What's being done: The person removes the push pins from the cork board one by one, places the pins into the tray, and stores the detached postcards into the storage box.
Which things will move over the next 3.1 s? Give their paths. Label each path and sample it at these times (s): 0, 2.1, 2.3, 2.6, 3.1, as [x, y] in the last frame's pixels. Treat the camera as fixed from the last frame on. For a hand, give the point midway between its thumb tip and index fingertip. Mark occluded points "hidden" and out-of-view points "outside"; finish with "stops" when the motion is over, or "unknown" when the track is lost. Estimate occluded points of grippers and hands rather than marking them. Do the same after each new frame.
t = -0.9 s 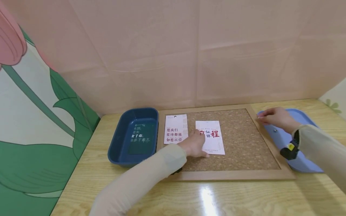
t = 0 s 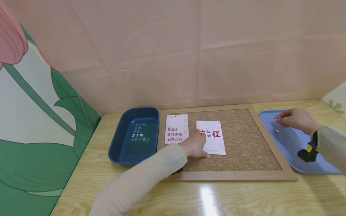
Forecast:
small metal push pin: [276, 119] hidden [288, 128] stops

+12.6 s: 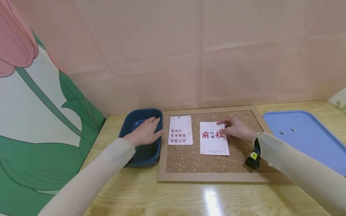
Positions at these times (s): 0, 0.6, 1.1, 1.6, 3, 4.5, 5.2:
left hand: [168, 125] [156, 127] [149, 130] [142, 131] [130, 133] stops

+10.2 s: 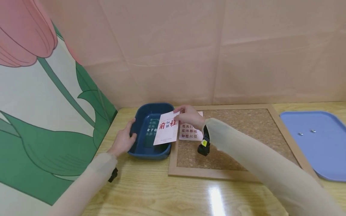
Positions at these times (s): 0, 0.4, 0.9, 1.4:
white postcard with large red characters 前程: [167, 128] [163, 130] [155, 131] [155, 131]

